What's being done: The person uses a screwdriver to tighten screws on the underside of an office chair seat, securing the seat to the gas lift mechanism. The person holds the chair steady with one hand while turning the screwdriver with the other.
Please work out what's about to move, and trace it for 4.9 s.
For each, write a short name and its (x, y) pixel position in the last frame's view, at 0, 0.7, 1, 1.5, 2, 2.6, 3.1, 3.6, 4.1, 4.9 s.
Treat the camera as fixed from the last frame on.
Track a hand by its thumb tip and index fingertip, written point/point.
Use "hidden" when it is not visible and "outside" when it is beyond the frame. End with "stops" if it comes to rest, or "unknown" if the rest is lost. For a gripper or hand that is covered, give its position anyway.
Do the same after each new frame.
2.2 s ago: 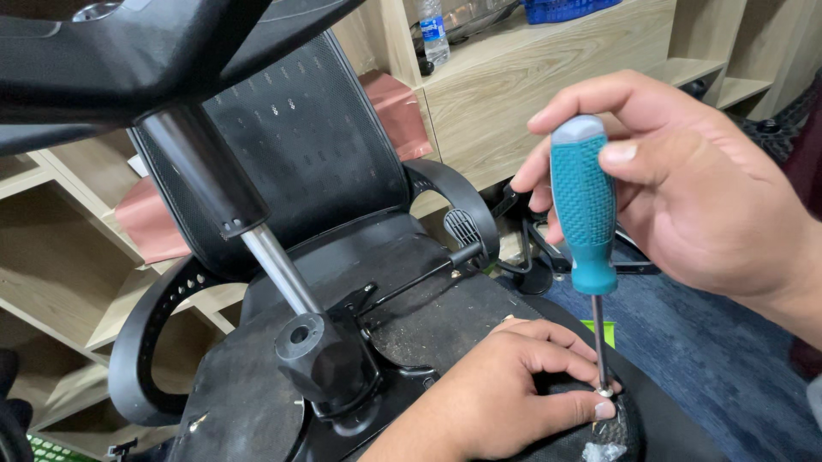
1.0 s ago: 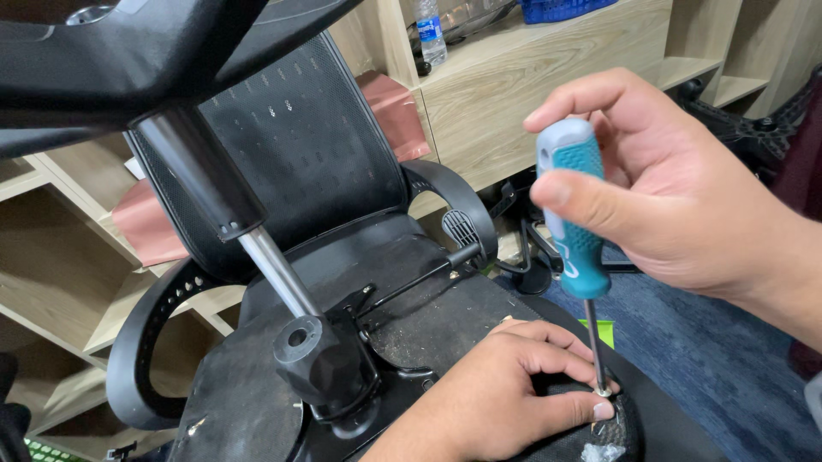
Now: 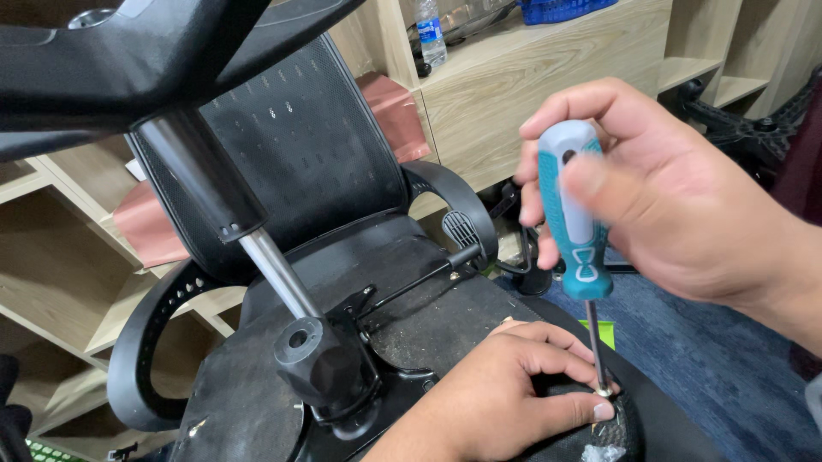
right hand: (573, 171)/(533, 136) (557, 186)/(510, 133) (573, 169)/(524, 137) (590, 161)/(535, 138) (599, 150)/(538, 130) (574, 176)/(528, 130) (577, 155)/(528, 129) (579, 155)/(529, 130) (575, 158)/(524, 127) (596, 142)/(532, 110)

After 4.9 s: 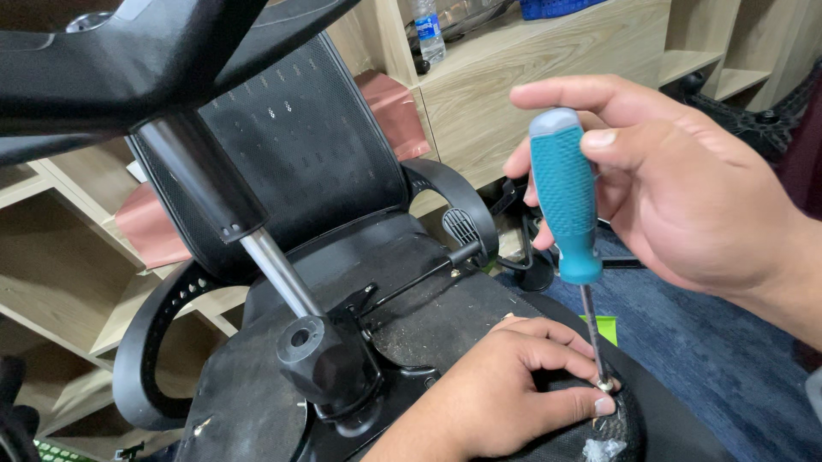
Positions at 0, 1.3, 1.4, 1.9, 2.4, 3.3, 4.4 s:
teal and grey screwdriver: (574, 237) (581, 238) (583, 241) (584, 243) (582, 238) (582, 222) (595, 209)
left hand: (605, 414)/(595, 394) (604, 411)/(597, 387) (605, 411)/(598, 389) (607, 410)/(597, 392) (609, 411)/(598, 393) (613, 403)/(590, 389) (610, 392)/(615, 380)
right hand: (589, 136)/(525, 106) (571, 150)/(525, 117) (548, 184)/(514, 123) (547, 216)/(525, 126) (598, 161)/(533, 92) (590, 128)/(546, 93) (596, 107)/(579, 96)

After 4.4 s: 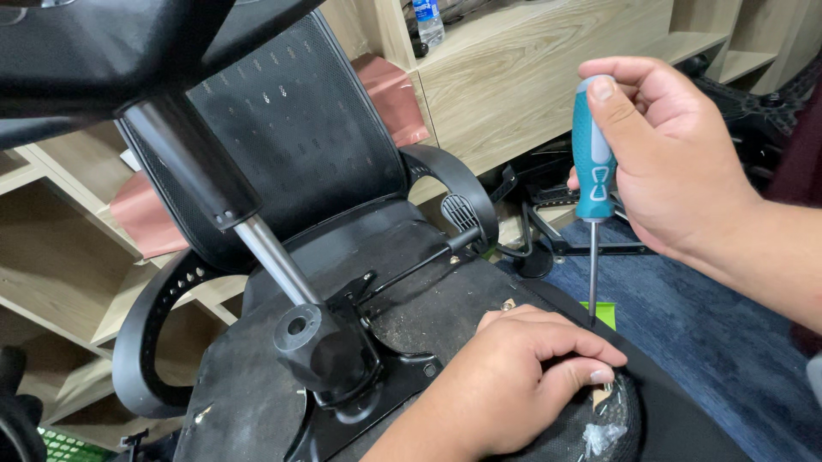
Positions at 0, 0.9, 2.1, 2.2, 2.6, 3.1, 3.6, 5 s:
teal and grey screwdriver: (595, 193) (589, 200) (584, 203) (584, 203) (587, 203) (572, 198) (545, 198) (527, 212)
small silver screw: hidden (589, 366) (523, 315) hidden hidden hidden hidden hidden
left hand: (607, 377)/(612, 365) (641, 379)/(582, 373) (544, 323)/(515, 326) (517, 318)/(489, 323) (445, 346)/(439, 341) (483, 326)/(474, 329) (502, 324)/(489, 326) (497, 322)/(487, 318)
right hand: (598, 86)/(579, 74) (582, 100)/(564, 91) (581, 103)/(561, 95) (581, 102)/(561, 95) (581, 102)/(564, 96) (583, 100)/(570, 92) (572, 120)/(572, 91) (542, 145)/(534, 111)

